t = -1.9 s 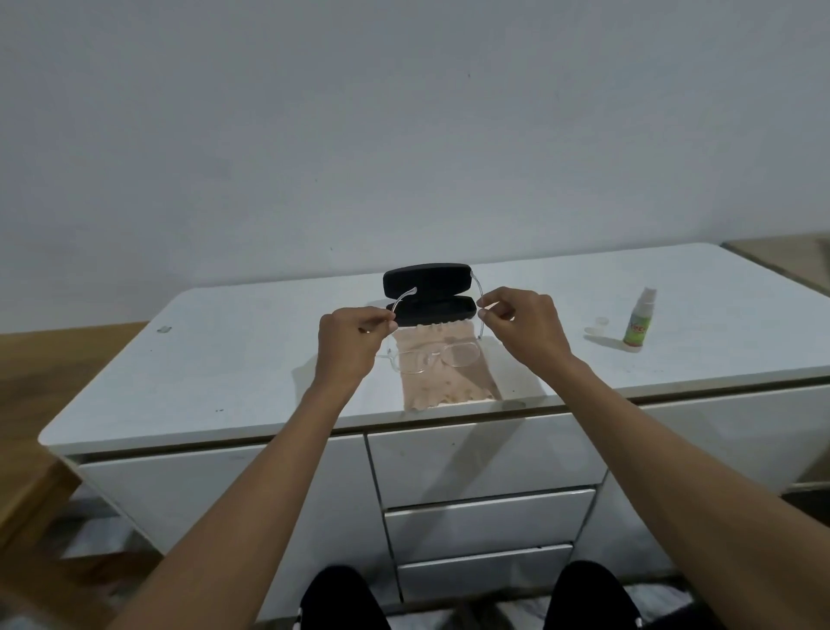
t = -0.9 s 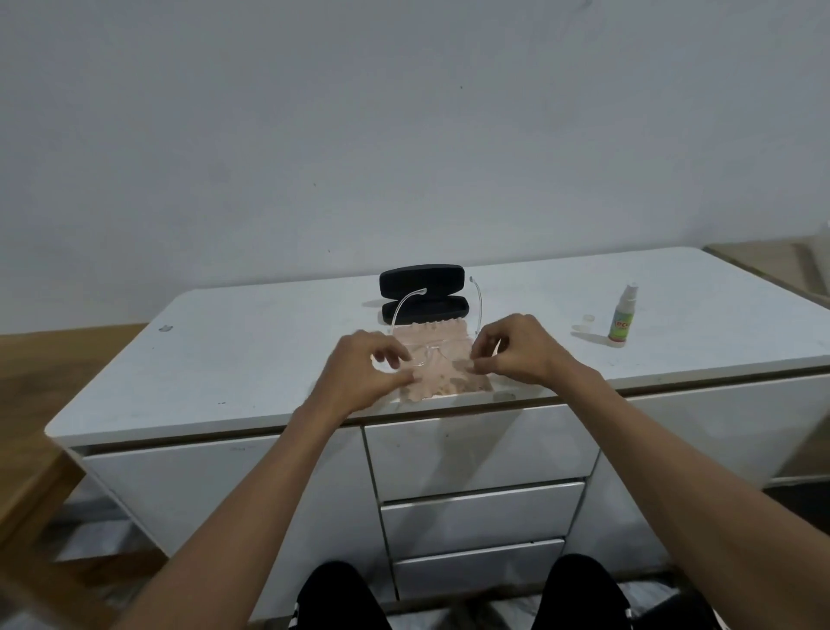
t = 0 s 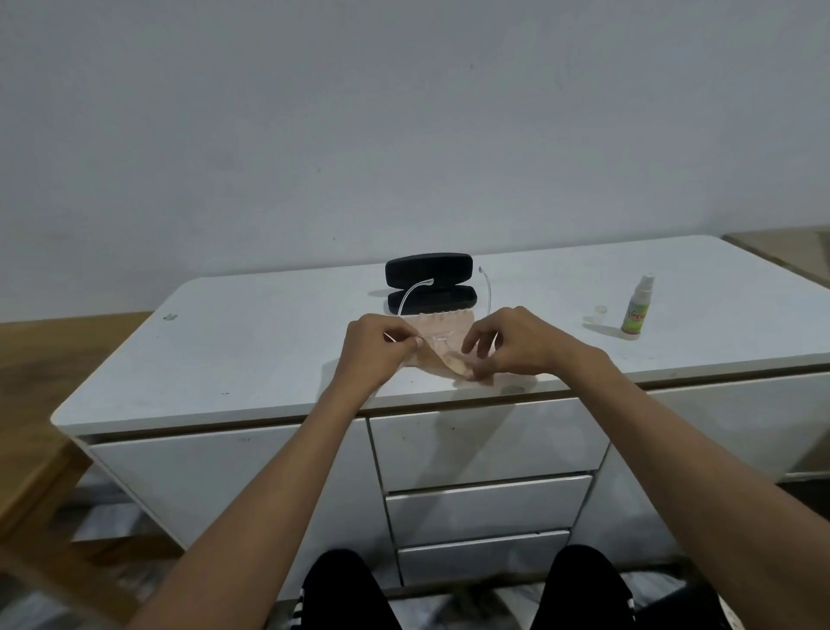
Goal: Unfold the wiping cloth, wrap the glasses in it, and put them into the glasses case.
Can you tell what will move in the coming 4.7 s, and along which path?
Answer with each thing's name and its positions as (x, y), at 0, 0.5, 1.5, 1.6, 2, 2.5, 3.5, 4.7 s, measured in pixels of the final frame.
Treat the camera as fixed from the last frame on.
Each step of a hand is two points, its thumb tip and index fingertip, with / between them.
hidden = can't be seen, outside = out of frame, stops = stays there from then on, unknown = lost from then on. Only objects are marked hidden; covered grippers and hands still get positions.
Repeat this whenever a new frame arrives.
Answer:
left hand: (416, 342)/(423, 341) (416, 327)/(419, 325) (388, 320)/(399, 330) (373, 315)/(383, 323) (406, 318)/(404, 308) (406, 328)/(406, 316) (395, 284)/(405, 300) (423, 335)/(422, 325)
right hand: (468, 372)/(467, 359) (482, 328)/(472, 333) (498, 316)/(490, 312) (515, 303)/(504, 303) (471, 313)/(467, 311) (462, 321)/(470, 318) (493, 301)/(472, 304) (467, 317)/(463, 311)

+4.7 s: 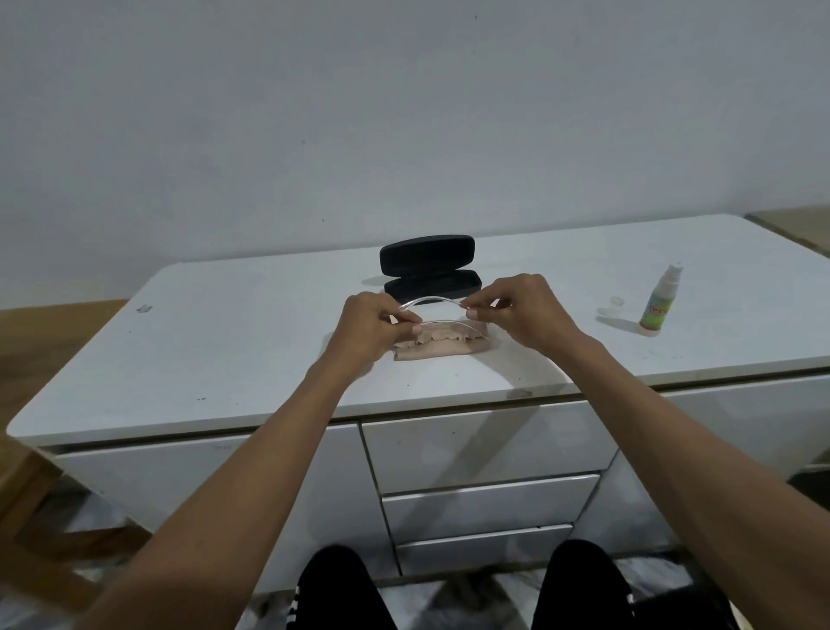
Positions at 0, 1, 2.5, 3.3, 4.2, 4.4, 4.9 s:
clear-framed glasses: (441, 326) (442, 330) (435, 272) stops
peach wiping cloth: (441, 342) (439, 341) (433, 280) stops
left hand: (421, 331)/(419, 319) (421, 356)/(421, 319) (415, 288)/(419, 262) (412, 285)/(413, 265) (408, 294)/(409, 291) stops
right hand: (469, 311)/(465, 304) (462, 352)/(453, 317) (454, 290)/(447, 260) (451, 275)/(443, 267) (458, 291)/(460, 287) (463, 289)/(463, 287) (459, 285)/(454, 283)

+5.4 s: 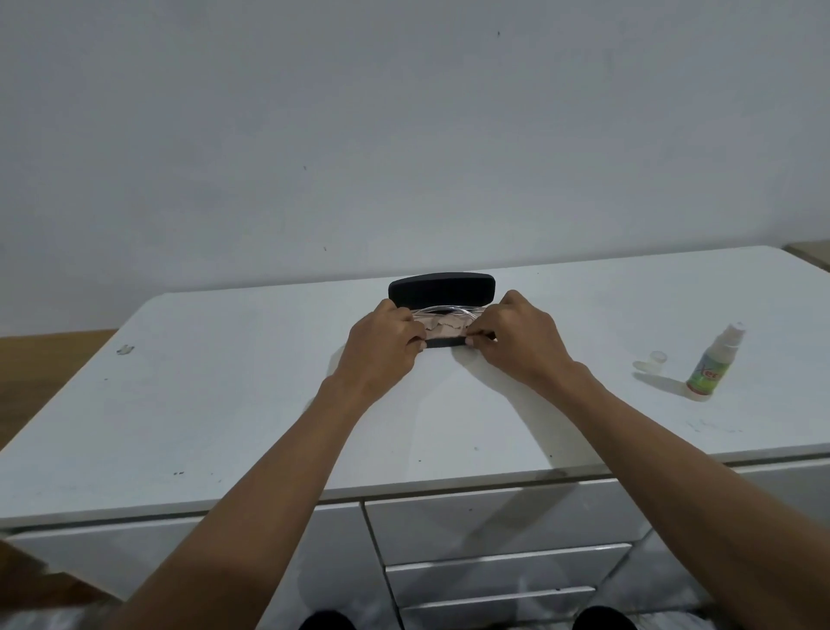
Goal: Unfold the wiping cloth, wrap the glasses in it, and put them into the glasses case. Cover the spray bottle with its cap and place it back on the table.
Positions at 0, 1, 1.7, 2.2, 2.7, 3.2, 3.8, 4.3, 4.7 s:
black glasses case: (442, 308) (444, 320) (442, 326) (432, 281) (423, 274) stops
small clear bottle cap: (656, 359) (656, 359) (656, 359) (656, 359) (656, 359) (656, 359) (656, 359) (660, 356) (746, 305)
left hand: (420, 338)/(422, 338) (407, 309)/(402, 307) (411, 346)/(409, 318) (402, 296)/(397, 274) (399, 290)/(393, 270) (469, 302)/(466, 287) (654, 370)/(663, 344) (662, 363)/(671, 349) (748, 310)/(741, 293)
right hand: (474, 333)/(469, 334) (479, 305)/(485, 301) (476, 341)/(479, 317) (461, 291)/(462, 271) (455, 284)/(455, 267) (510, 291)/(506, 278) (730, 362)/(771, 349) (690, 360)/(710, 346) (696, 363)/(726, 352)

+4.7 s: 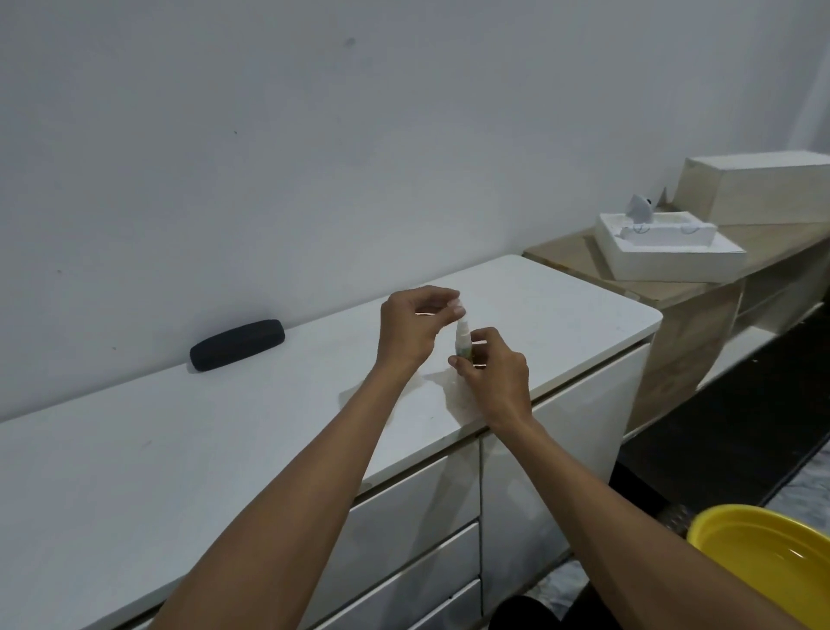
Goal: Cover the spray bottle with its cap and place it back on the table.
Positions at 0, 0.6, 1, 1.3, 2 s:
small spray bottle with green label: (463, 343) (463, 343) (459, 340) (416, 321) (324, 293)
small clear bottle cap: (458, 305) (462, 322) (458, 320) (414, 300) (323, 276)
left hand: (459, 308)/(453, 297) (464, 330)/(466, 317) (439, 325)/(425, 310) (344, 351)/(313, 339) (315, 360)/(272, 347)
right hand: (450, 356)/(467, 341) (452, 355)/(467, 345) (449, 354)/(463, 342) (412, 336)/(417, 322) (323, 301)/(328, 292)

